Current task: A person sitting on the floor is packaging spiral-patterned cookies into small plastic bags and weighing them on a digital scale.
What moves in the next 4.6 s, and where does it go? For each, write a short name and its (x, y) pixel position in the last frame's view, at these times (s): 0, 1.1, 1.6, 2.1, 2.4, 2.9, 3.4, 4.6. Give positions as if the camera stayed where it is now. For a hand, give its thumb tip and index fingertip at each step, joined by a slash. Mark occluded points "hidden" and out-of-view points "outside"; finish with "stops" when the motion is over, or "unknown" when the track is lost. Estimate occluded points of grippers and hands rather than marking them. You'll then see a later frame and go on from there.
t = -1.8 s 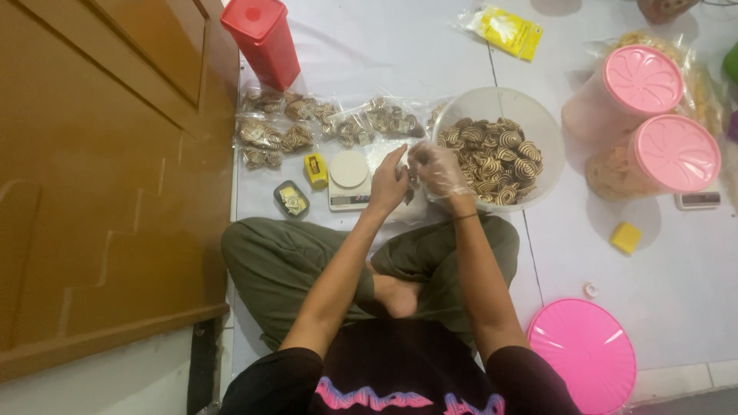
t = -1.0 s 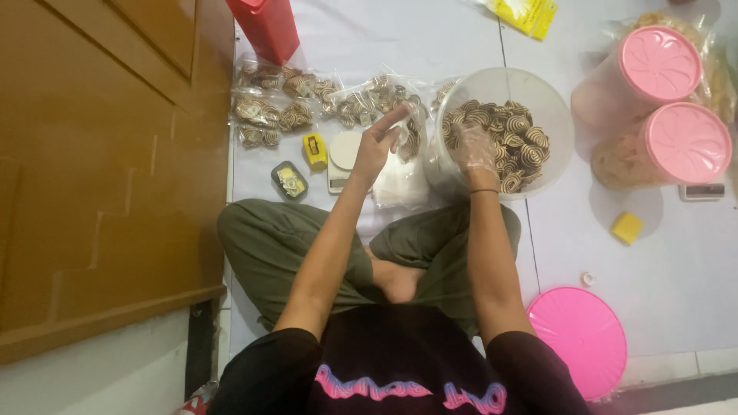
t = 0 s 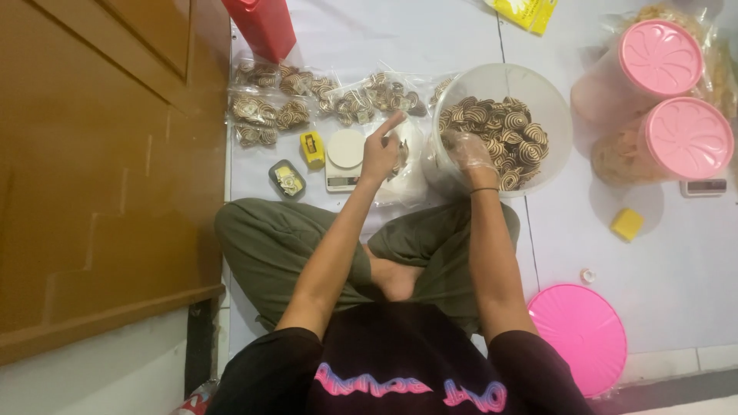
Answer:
small clear plastic bag of cookies: (399, 157) (405, 169) (406, 163) (408, 165) (408, 164) (412, 164) (411, 166) (404, 161)
left hand: (395, 140)/(404, 112) (401, 149)/(407, 122) (399, 153)/(405, 121) (404, 155)/(407, 123) (402, 153)/(406, 122) (406, 156)/(410, 126) (403, 159)/(408, 128) (396, 154)/(400, 123)
right hand: (440, 151)/(442, 138) (449, 113)/(443, 103) (409, 129)/(403, 133) (408, 148)/(400, 125) (408, 148)/(404, 123) (496, 127)/(512, 107) (505, 130)/(522, 124) (433, 122)/(434, 116)

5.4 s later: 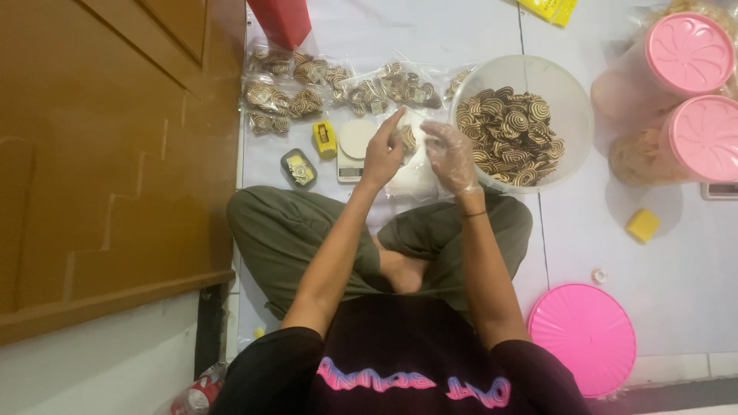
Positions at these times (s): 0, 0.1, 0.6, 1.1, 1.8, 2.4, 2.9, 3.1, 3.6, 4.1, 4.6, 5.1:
small clear plastic bag of cookies: (404, 141) (404, 144) (391, 161) (371, 150) (355, 138) stops
left hand: (397, 142)/(405, 109) (396, 142)/(403, 109) (377, 136)/(382, 113) (313, 152)/(311, 135) (316, 163)/(321, 149) (345, 180)/(349, 162) (384, 196)/(383, 167) (384, 197)/(384, 167) (376, 196)/(374, 168) (328, 173)/(321, 149) (358, 188)/(358, 166) (385, 191)/(377, 168)
right hand: (427, 144)/(419, 126) (421, 151)/(408, 137) (399, 152)/(396, 154) (374, 130)/(375, 132) (391, 161)/(388, 150) (404, 157)/(392, 147) (379, 167)/(381, 154) (380, 158)/(385, 149) (391, 158)/(397, 149) (465, 120)/(478, 100) (406, 166)/(400, 160) (394, 176)/(390, 171)

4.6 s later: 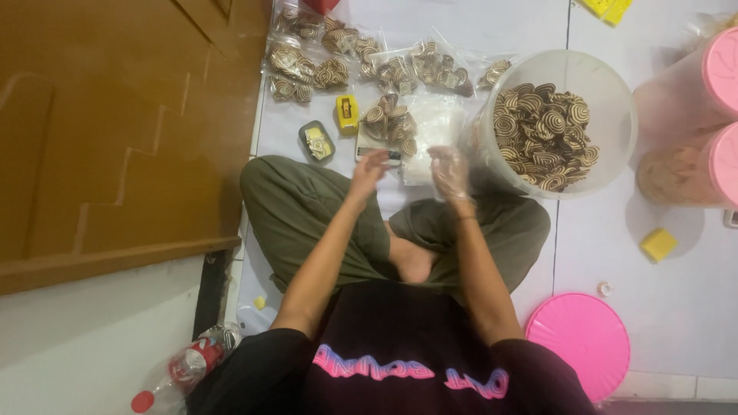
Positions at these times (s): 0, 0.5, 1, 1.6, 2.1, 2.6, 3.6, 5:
left hand: (380, 172)/(383, 150) (408, 179)/(402, 153) (373, 163)/(365, 137) (358, 162)/(355, 138) (406, 181)/(407, 154) (397, 181)/(400, 154) (371, 174)/(377, 153) (369, 172)/(374, 151)
right hand: (435, 156)/(430, 150) (417, 164)/(413, 158) (482, 139)/(498, 110) (426, 157)/(426, 150) (405, 153)/(392, 140) (437, 163)/(420, 149) (412, 157)/(401, 142) (437, 159)/(436, 149)

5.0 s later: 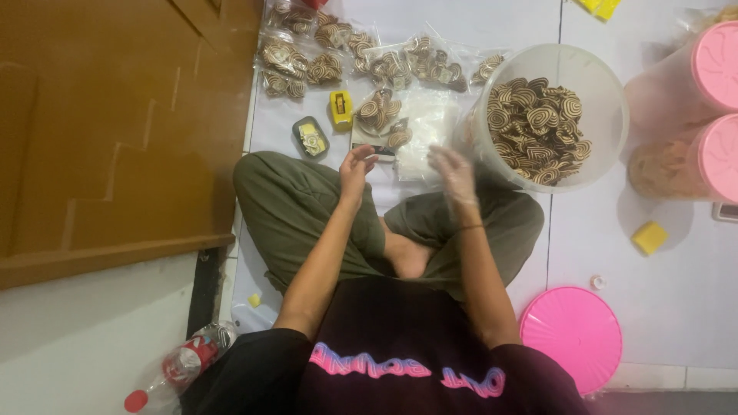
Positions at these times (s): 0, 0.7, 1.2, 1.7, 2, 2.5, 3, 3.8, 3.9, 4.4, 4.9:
spiral cookie: (399, 136) (396, 134) (393, 133) (396, 132) (401, 137) (405, 138) (405, 138) (405, 133) (405, 132) (447, 121) hidden
left hand: (364, 167)/(369, 146) (389, 187)/(403, 174) (387, 182)/(400, 168) (388, 179)/(399, 163) (396, 179)/(403, 159) (372, 163)/(378, 145) (392, 189)/(407, 183) (391, 186)/(405, 173) (391, 185)/(404, 172) (380, 181)/(391, 166) (381, 181)/(392, 165)
right hand: (432, 154)/(431, 144) (416, 161)/(398, 148) (417, 164)/(400, 138) (402, 149)/(391, 128) (414, 165)/(412, 136) (492, 139)/(508, 114) (424, 158)/(411, 148) (420, 169)/(413, 145) (420, 167)/(415, 136) (456, 151)/(460, 130) (418, 144)/(420, 136)

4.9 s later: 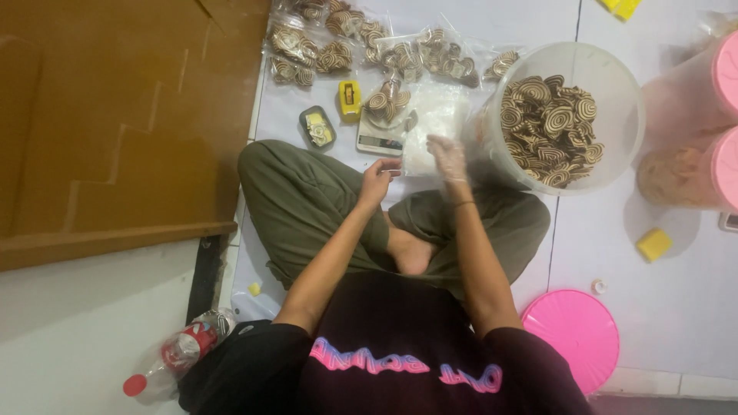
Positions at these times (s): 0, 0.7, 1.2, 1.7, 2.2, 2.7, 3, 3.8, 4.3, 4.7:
small dark cookie piece: hidden (417, 118) (435, 130) hidden hidden hidden hidden hidden hidden hidden
left hand: (388, 177)/(400, 161) (386, 176)/(398, 160) (361, 157)/(365, 138) (355, 154)/(354, 133) (383, 166)/(387, 146) (399, 152)/(390, 127) (404, 152)/(406, 133) (390, 152)/(383, 132) (372, 145)/(372, 123) (341, 130)/(335, 107)
right hand: (427, 141)/(430, 132) (420, 142)/(414, 114) (438, 154)/(441, 140) (491, 122)/(494, 102) (419, 141)/(419, 131) (412, 134)/(414, 118) (412, 114)/(415, 109) (408, 105)/(406, 99) (438, 125)/(443, 111) (450, 133)/(454, 117)

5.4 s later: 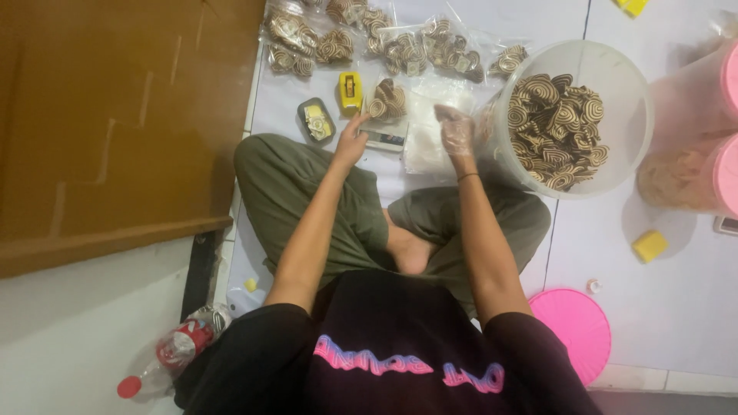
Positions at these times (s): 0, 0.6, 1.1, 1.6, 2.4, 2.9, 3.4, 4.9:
left hand: (364, 137)/(371, 112) (369, 137)/(376, 115) (371, 136)/(378, 115) (374, 138)/(381, 116) (385, 145)/(394, 119) (331, 120)/(333, 98) (374, 146)/(385, 129) (489, 161)/(481, 120)
right hand: (444, 122)/(438, 103) (405, 114)/(408, 103) (394, 106)/(399, 101) (395, 101)/(398, 109) (431, 106)/(434, 115) (528, 121)/(532, 106) (465, 138)/(468, 125) (489, 122)/(488, 120)

